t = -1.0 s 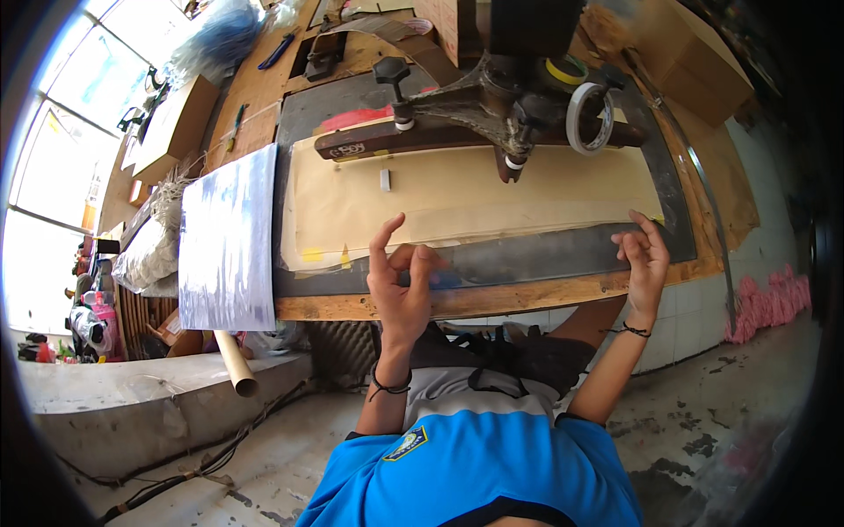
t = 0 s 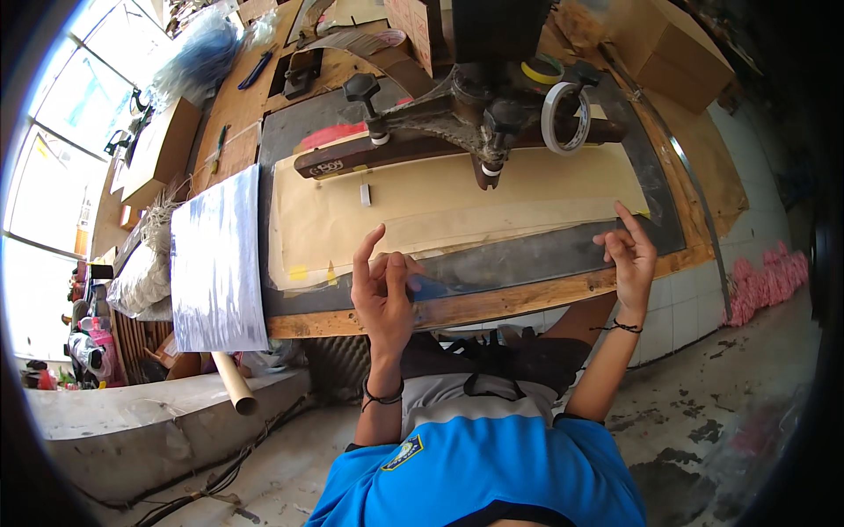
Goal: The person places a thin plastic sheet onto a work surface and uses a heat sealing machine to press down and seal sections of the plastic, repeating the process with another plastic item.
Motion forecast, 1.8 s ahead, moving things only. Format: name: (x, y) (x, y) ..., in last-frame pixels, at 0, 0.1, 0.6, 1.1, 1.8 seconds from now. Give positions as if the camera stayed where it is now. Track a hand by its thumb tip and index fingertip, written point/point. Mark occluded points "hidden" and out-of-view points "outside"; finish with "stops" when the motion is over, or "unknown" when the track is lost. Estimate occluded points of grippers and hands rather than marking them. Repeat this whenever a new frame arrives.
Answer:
left hand: (395, 255)/(379, 227) (395, 255)/(379, 226) (391, 250)/(375, 222) (388, 251)/(374, 226) (386, 251)/(380, 245)
right hand: (608, 235)/(614, 204) (608, 234)/(613, 204) (602, 234)/(604, 206) (599, 234)/(602, 208) (594, 234)/(596, 208)

